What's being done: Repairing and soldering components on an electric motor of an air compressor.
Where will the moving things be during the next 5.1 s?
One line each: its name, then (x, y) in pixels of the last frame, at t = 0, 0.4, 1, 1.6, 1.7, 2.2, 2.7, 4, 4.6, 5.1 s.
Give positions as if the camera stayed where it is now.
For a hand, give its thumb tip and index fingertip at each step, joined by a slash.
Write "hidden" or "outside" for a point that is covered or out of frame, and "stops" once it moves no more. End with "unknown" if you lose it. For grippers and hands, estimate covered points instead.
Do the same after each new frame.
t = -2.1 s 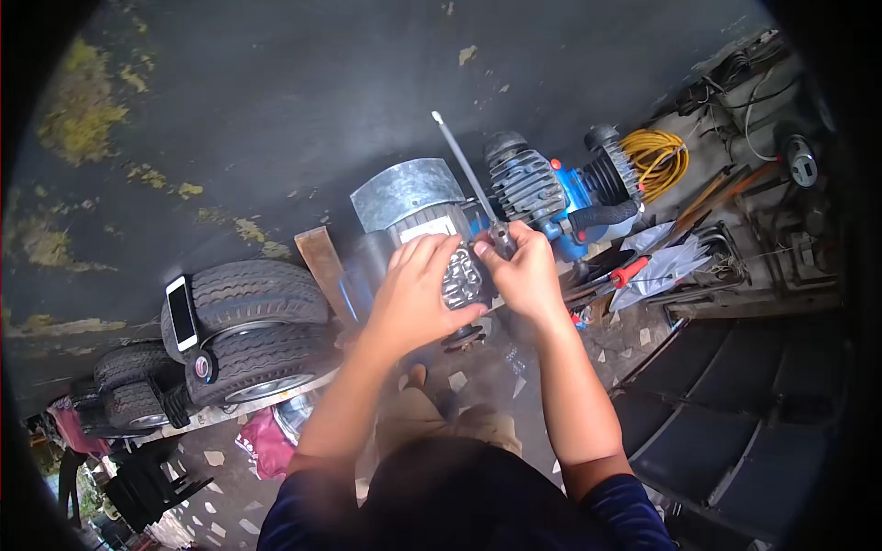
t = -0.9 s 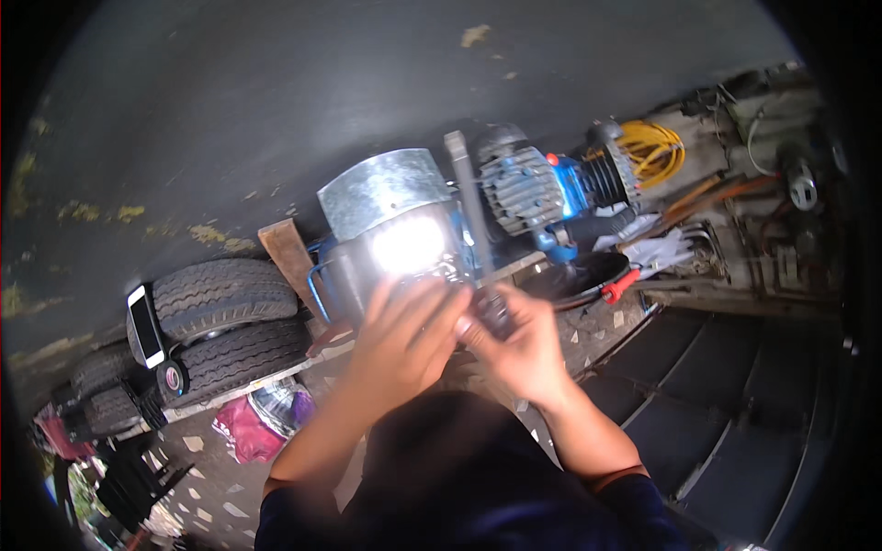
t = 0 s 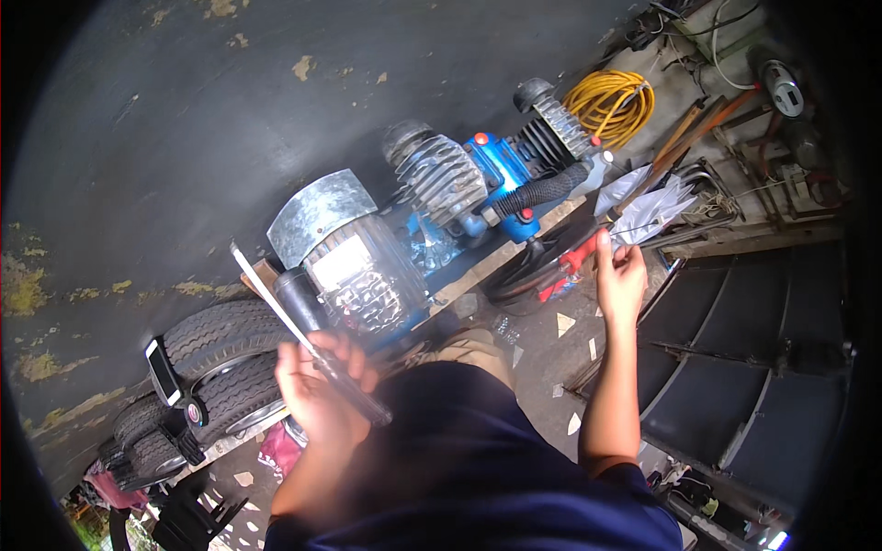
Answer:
long screwdriver with dark translucent handle: (314, 353) (313, 258) (341, 263) (341, 264) (344, 263) (345, 268) (345, 266) (343, 380) (443, 377) (516, 358)
red-handled soldering iron: (582, 252) (609, 265) (421, 253) (378, 253) (368, 246) (350, 244) (323, 274) (586, 246) stops
left hand: (283, 342)/(321, 345) (345, 297)/(330, 288) (354, 283)/(346, 284) (354, 282)/(347, 285) (355, 284)/(346, 286) (356, 283)/(349, 286) (357, 282)/(348, 284) (358, 379)/(357, 372) (449, 365)/(455, 355) (436, 354)/(453, 325)
right hand: (599, 232)/(615, 260) (623, 232)/(637, 226) (468, 259)/(505, 227) (449, 261)/(472, 226) (446, 250)/(471, 214) (445, 237)/(466, 203) (408, 298)/(431, 261) (579, 231)/(587, 214) (632, 259)/(632, 260) (552, 404)/(564, 362)

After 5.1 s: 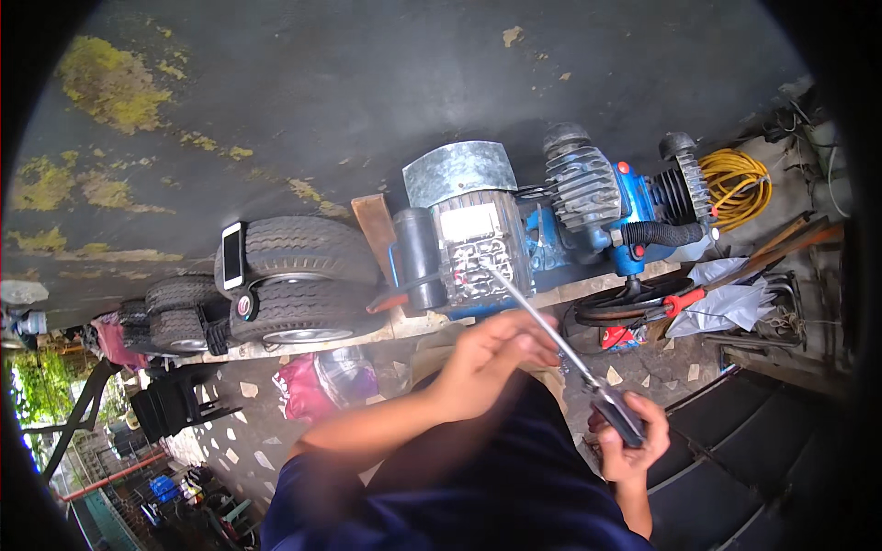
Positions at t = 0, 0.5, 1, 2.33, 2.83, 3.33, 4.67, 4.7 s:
long screwdriver with dark translucent handle: (586, 376) (606, 392) (600, 377) (570, 210) (612, 219) (590, 221) (525, 202) (521, 206)
left hand: (528, 338)/(552, 319) (484, 297)/(494, 285) (490, 287)/(504, 276) (495, 234)/(507, 228) (496, 231)/(506, 224) (490, 237)/(502, 233) (500, 238)/(510, 230) (500, 238)/(510, 231)
right hand: (598, 432)/(624, 398) (631, 459)/(667, 420) (628, 441)/(658, 402) (702, 208)/(711, 153) (708, 249)/(722, 194) (610, 206)/(613, 147) (565, 224)/(574, 170) (566, 218)/(575, 164)

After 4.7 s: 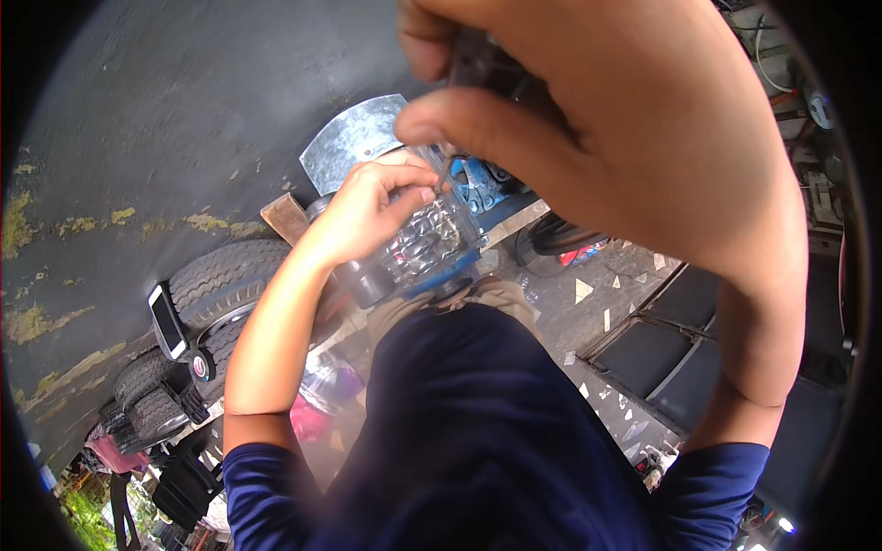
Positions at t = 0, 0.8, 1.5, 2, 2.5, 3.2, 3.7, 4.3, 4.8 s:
long screwdriver with dark translucent handle: (452, 152) (497, 138) (476, 146) (447, 145) (455, 135) (449, 146) (461, 142) (432, 120) (490, 134)
left hand: (429, 195)/(438, 183) (428, 198)/(440, 191) (429, 196)/(439, 188) (418, 201)/(432, 194) (431, 198)/(441, 191) (438, 168)/(422, 112) (446, 139)/(417, 94) (455, 127)/(419, 81) (522, 166)/(507, 118)
right hand: (517, 151)/(514, 77) (472, 124)/(484, 55) (370, 151)/(370, 78) (652, 142)/(651, 91) (589, 76)/(584, 27) (422, 90)/(414, 25) (518, 129)/(502, 57) (450, 132)/(468, 54) (507, 82)/(538, 57)

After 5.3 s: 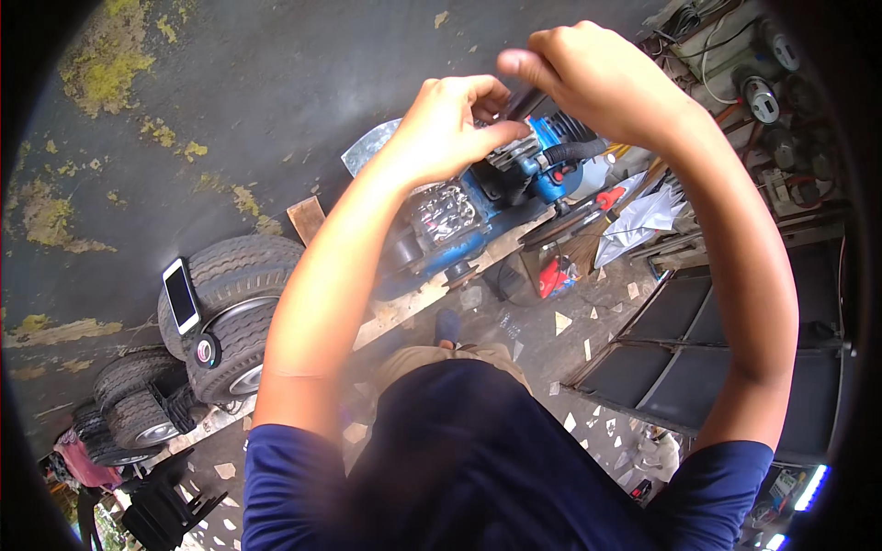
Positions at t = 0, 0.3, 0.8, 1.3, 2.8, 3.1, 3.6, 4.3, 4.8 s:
long screwdriver with dark translucent handle: (507, 118) (517, 117) (514, 108) (528, 116) (515, 102) (520, 128) (501, 106) (500, 107) (501, 121)
left hand: (519, 133)/(508, 106) (552, 149)/(534, 118) (565, 147)/(550, 119) (566, 151)/(557, 111) (567, 142)/(549, 124) (570, 158)/(547, 141) (551, 136)/(540, 121) (546, 152)/(525, 140) (537, 171)/(532, 141)
right hand: (518, 65)/(554, 69) (527, 81)/(552, 84) (494, 77)/(526, 79) (538, 80)/(530, 73) (509, 87)/(512, 70) (513, 99)/(518, 79) (477, 81)/(500, 71) (453, 48)/(521, 62) (520, 108)/(520, 87)

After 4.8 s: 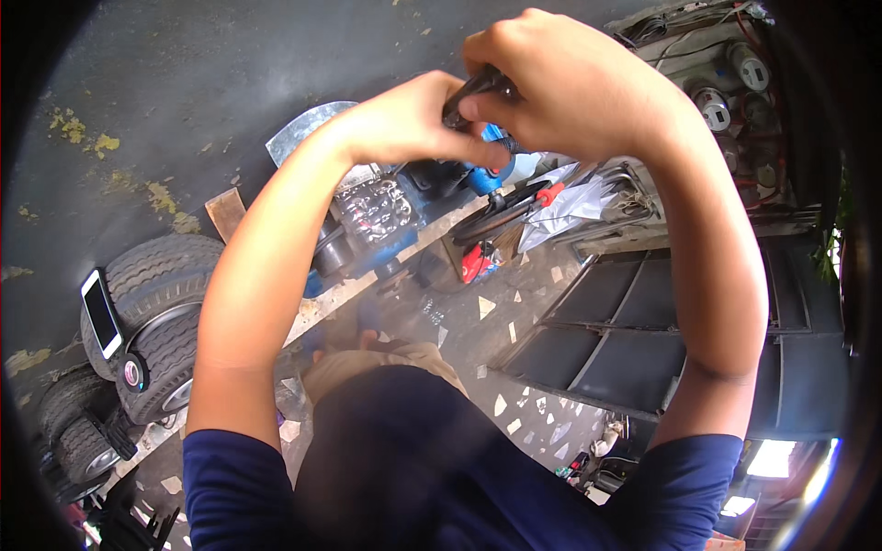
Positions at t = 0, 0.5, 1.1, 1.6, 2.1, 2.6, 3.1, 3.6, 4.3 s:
long screwdriver with dark translucent handle: (456, 114) (449, 136) (462, 139) (507, 188) (478, 238) (474, 242) (456, 244) (450, 253) (442, 223)
left hand: (490, 171)/(483, 137) (362, 196)/(360, 179) (405, 215)/(392, 191) (380, 256)/(372, 229) (388, 255)/(380, 239) unknown
right hand: (486, 104)/(487, 80) (491, 117)/(531, 110) (496, 144)/(522, 124) (542, 186)/(540, 160) (530, 262)/(523, 230) (524, 265)/(520, 238) (524, 274)/(489, 234) (524, 294)/(478, 252) (520, 244)/(482, 203)

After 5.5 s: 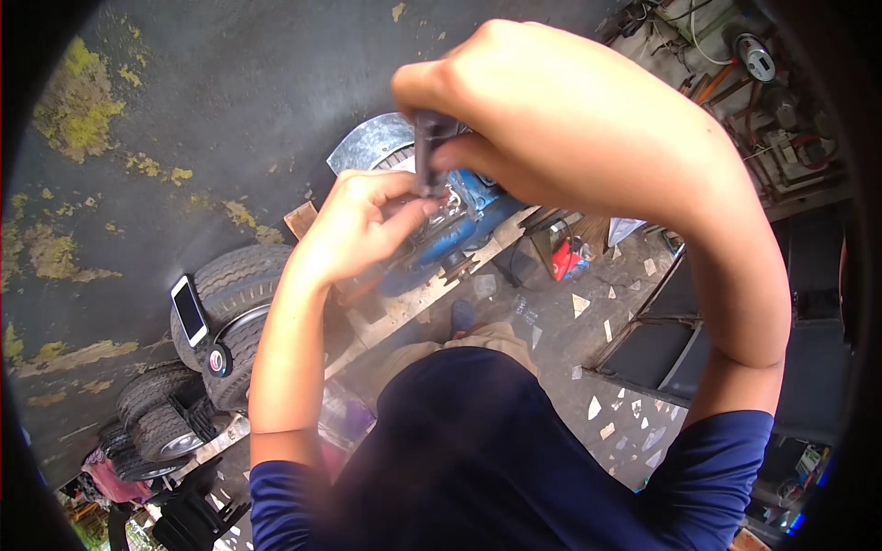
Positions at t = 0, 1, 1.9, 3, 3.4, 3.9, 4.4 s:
long screwdriver with dark translucent handle: (430, 176) (444, 188) (429, 174) (428, 182) (417, 188) (460, 203) (473, 204)
left hand: (436, 213)/(431, 199) (429, 213)/(432, 205) (431, 211)/(430, 199) (441, 224)/(433, 211) (443, 222)/(439, 211) (423, 232)/(415, 206) (467, 233)/(500, 215)
right hand: (441, 161)/(473, 117) (418, 168)/(487, 123) (409, 175)/(481, 125) (430, 171)/(451, 135) (449, 171)/(464, 140) (507, 198)/(515, 162) (496, 198)/(510, 162)

